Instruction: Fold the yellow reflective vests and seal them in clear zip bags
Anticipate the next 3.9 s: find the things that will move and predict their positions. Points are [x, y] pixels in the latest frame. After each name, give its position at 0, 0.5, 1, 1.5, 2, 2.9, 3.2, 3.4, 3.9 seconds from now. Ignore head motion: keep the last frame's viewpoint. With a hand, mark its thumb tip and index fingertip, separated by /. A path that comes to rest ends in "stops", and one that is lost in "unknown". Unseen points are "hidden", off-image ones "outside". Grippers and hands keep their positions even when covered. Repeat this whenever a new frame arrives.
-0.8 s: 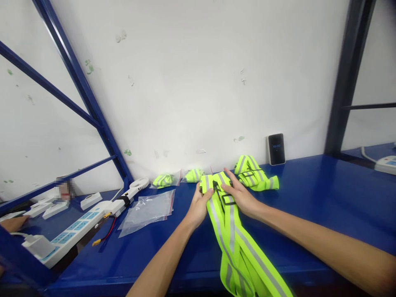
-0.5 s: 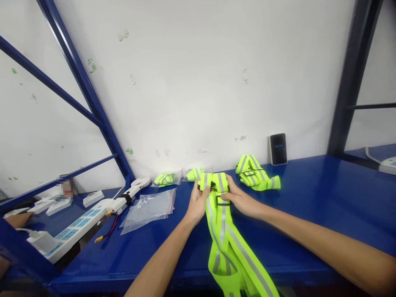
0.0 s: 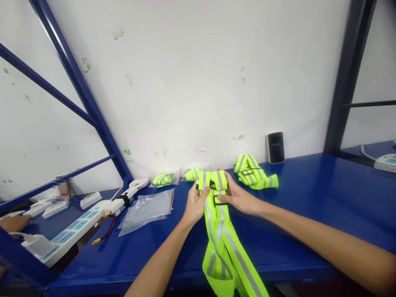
left hand: [211, 187]/[208, 179] [213, 188]/[208, 178] [216, 194]/[215, 188] [219, 193]/[222, 188] [203, 181]/[218, 183] [213, 194]/[209, 182] [207, 185]/[209, 185] [207, 184]/[209, 185] [209, 193]/[201, 174]
right hand: [217, 196]/[216, 170] [219, 186]/[213, 178] [220, 188]/[213, 179] [221, 184]/[216, 178] [220, 188]/[211, 181] [219, 190]/[216, 178] [218, 194]/[216, 186] [219, 196]/[215, 187] [219, 188]/[216, 178]

